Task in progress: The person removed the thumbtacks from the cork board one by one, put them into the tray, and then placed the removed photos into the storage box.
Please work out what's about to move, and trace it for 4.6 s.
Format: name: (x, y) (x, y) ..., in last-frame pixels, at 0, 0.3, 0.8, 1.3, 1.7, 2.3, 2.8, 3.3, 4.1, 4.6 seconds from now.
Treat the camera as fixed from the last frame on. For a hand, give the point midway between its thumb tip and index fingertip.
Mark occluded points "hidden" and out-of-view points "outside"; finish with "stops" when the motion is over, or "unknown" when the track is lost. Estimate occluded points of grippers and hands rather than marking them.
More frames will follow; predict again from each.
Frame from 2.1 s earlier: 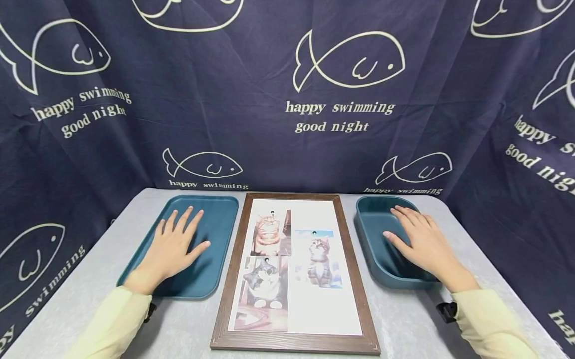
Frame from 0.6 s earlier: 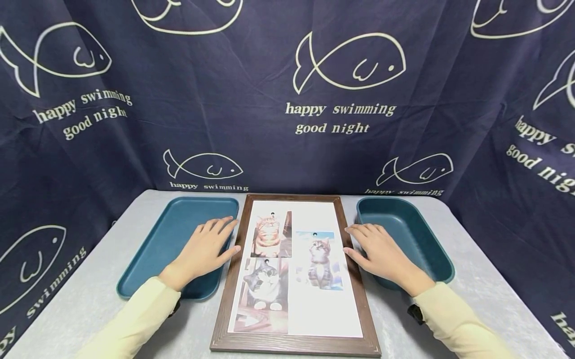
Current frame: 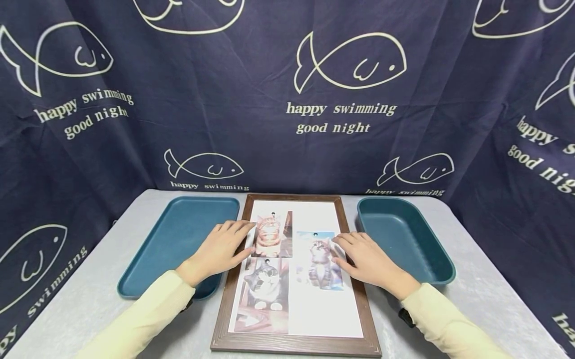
left hand: (259, 237) (268, 237) (281, 237) (291, 236) (298, 236) (309, 234) (317, 234) (321, 235) stops
right hand: (338, 251) (335, 255) (330, 260) stops

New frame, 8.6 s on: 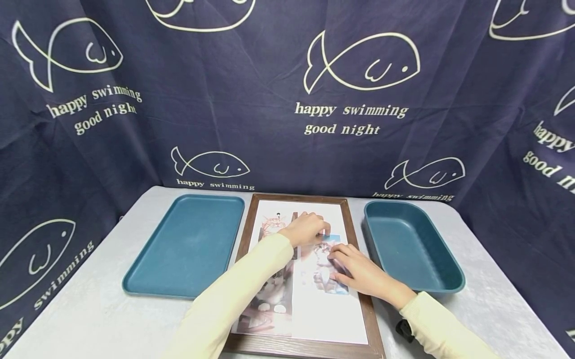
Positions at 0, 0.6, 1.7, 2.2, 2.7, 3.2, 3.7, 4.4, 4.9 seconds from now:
small dark thumbtack: (321, 235) (320, 233) (313, 231) (299, 228) (281, 224) (260, 219) (242, 219) (225, 220) (223, 223)
left hand: (330, 239) (329, 237) (323, 233) (311, 229) (291, 224) (272, 221) (254, 219) (237, 219) (234, 224)

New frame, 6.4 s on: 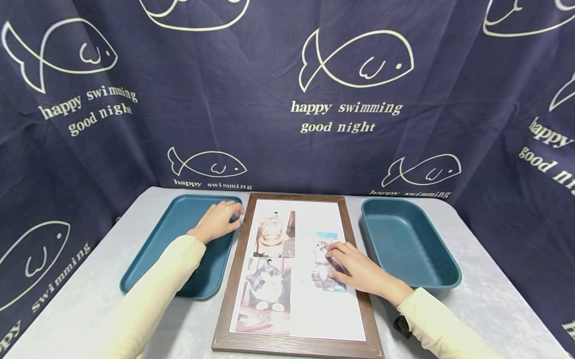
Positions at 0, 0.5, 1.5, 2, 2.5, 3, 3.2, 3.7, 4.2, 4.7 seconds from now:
left hand: (247, 219) (263, 222) (287, 228) (298, 232) (308, 235) (311, 236) stops

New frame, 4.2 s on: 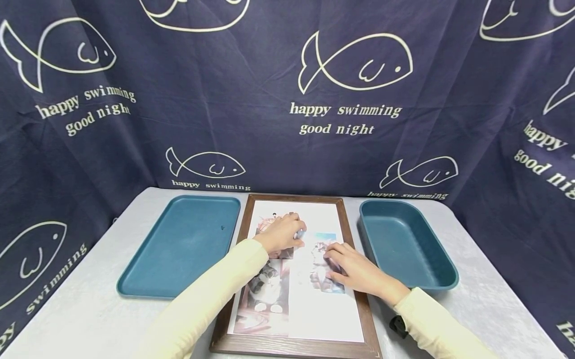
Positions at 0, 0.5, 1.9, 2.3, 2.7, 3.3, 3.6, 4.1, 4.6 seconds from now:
right hand: (331, 267) (333, 263) (390, 234) (410, 232) (431, 232) (442, 236) stops

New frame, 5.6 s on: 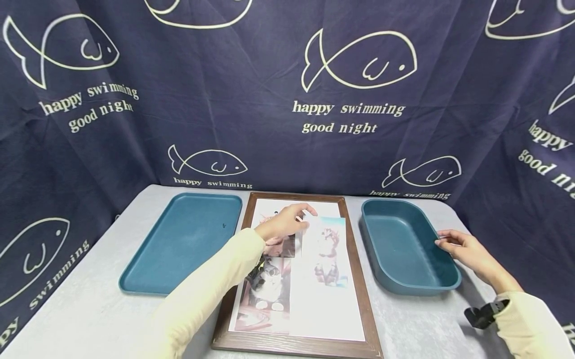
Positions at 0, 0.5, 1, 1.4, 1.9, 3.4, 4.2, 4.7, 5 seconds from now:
kitten photo with blue sky background: (326, 251) (332, 243) (347, 235) (359, 231) (369, 228) (396, 235) (395, 242) (400, 248) (402, 250)
left hand: (318, 220) (324, 212) (338, 205) (347, 201) (356, 199) (379, 204) (380, 216) (385, 219) (389, 221)

